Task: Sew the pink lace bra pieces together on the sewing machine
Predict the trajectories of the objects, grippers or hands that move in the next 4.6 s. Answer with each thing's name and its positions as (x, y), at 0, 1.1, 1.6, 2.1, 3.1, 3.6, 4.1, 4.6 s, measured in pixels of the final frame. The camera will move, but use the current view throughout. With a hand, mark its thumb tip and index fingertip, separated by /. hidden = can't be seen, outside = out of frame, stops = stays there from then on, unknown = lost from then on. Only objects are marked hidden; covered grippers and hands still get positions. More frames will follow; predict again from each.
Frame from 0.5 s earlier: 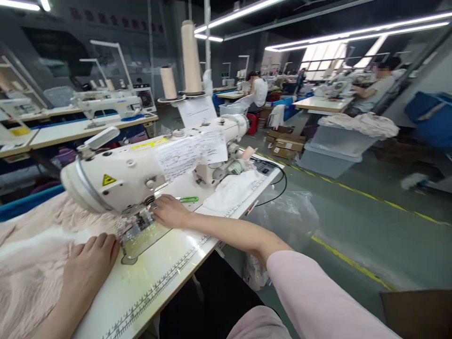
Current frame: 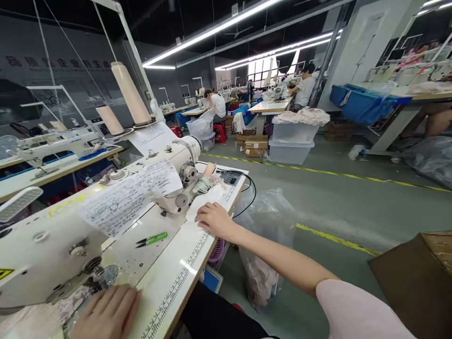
smartphone: hidden (198, 227) (221, 255) (229, 274) (222, 293) (222, 300) stops
white tissue sheet: (208, 200) (214, 185) (221, 191) stops
left hand: (135, 299)/(133, 297) (201, 234)/(186, 217) unknown
right hand: (197, 224)/(196, 222) (224, 183)/(216, 184) (239, 257)/(226, 234) (236, 245)/(210, 259) (230, 265)/(205, 280) (228, 270)/(205, 284) (232, 271)/(210, 281) (231, 270)/(210, 282)

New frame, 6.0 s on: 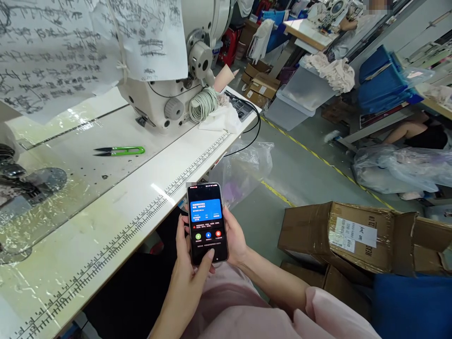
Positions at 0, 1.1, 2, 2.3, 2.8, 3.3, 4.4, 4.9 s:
smartphone: (208, 223) (208, 224) (208, 225) (208, 225) (209, 225) (211, 222) (209, 223) (206, 233)
left hand: (211, 244)/(178, 218) (211, 244)/(179, 217) (211, 244)/(179, 217) (212, 245)/(180, 218) (215, 247)/(179, 218) (215, 247)/(182, 217) (213, 250)/(183, 218) (204, 244)/(171, 210)
right hand: (220, 202)/(191, 208) (221, 202)/(192, 207) (222, 202)/(191, 208) (223, 202)/(192, 207) (224, 203)/(194, 207) (222, 209)/(200, 203) (217, 208)/(196, 204) (217, 217)/(194, 220)

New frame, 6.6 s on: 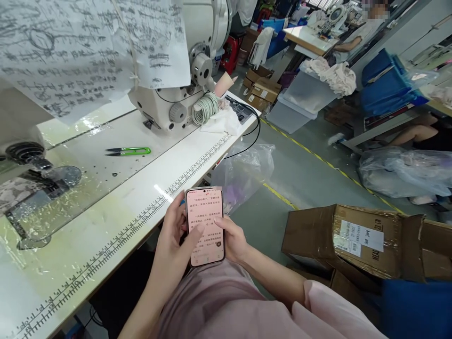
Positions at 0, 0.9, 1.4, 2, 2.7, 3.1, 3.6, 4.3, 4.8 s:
left hand: (200, 220)/(183, 192) (204, 244)/(184, 209) (213, 252)/(181, 212) (212, 250)/(180, 212) (215, 248)/(181, 211) (215, 250)/(182, 210) (211, 249)/(181, 210) (211, 243)/(182, 210) (210, 246)/(181, 210)
right hand: (214, 218)/(196, 216) (219, 207)/(197, 210) (215, 203)/(194, 205) (216, 198)/(194, 201) stops

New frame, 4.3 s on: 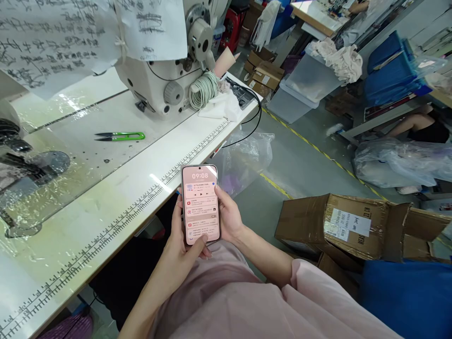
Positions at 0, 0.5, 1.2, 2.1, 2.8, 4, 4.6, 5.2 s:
right hand: (213, 184)/(191, 189) (214, 186)/(192, 192) (214, 186)/(191, 190) (206, 198)/(194, 196) (207, 196)/(193, 200) (204, 191)/(184, 196) (203, 193)/(190, 197) (211, 220)/(192, 195)

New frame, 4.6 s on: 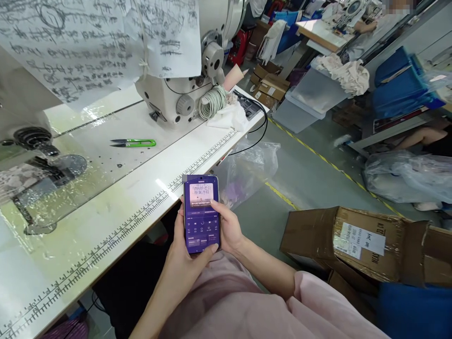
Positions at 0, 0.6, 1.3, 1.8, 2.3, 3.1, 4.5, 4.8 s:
left hand: (213, 239)/(182, 207) (219, 244)/(182, 206) (218, 246)/(182, 206) (219, 247)/(182, 206) (217, 246)/(181, 207) (214, 248)/(183, 208) (208, 246)/(184, 211) (211, 246)/(185, 210)
right hand: (210, 201)/(197, 203) (218, 228)/(200, 202) (210, 223)/(201, 205) (213, 223)/(201, 204) (212, 220)/(201, 204) (214, 210)/(202, 200) stops

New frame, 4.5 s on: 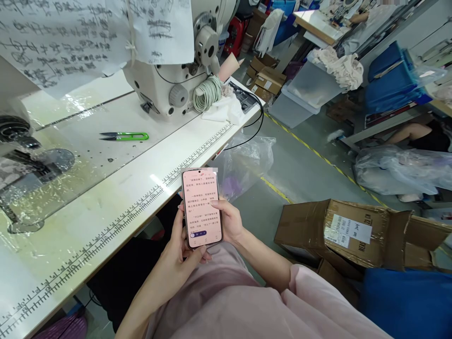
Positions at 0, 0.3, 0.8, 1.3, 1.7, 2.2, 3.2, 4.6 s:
smartphone: (202, 208) (202, 208) (203, 208) (203, 209) (203, 208) (202, 189) (183, 155) (209, 121)
left hand: (203, 239)/(179, 206) (206, 239)/(180, 205) (211, 241)/(180, 205) (208, 239)/(180, 205) (210, 241)/(176, 204) (212, 222)/(163, 192) (182, 171)/(150, 128) (200, 125)/(198, 112)
right hand: (211, 202)/(197, 193) (210, 201)/(200, 195) (212, 200)/(200, 194) (212, 201)/(199, 195) (213, 197)/(199, 191) (222, 172)/(193, 169) unknown

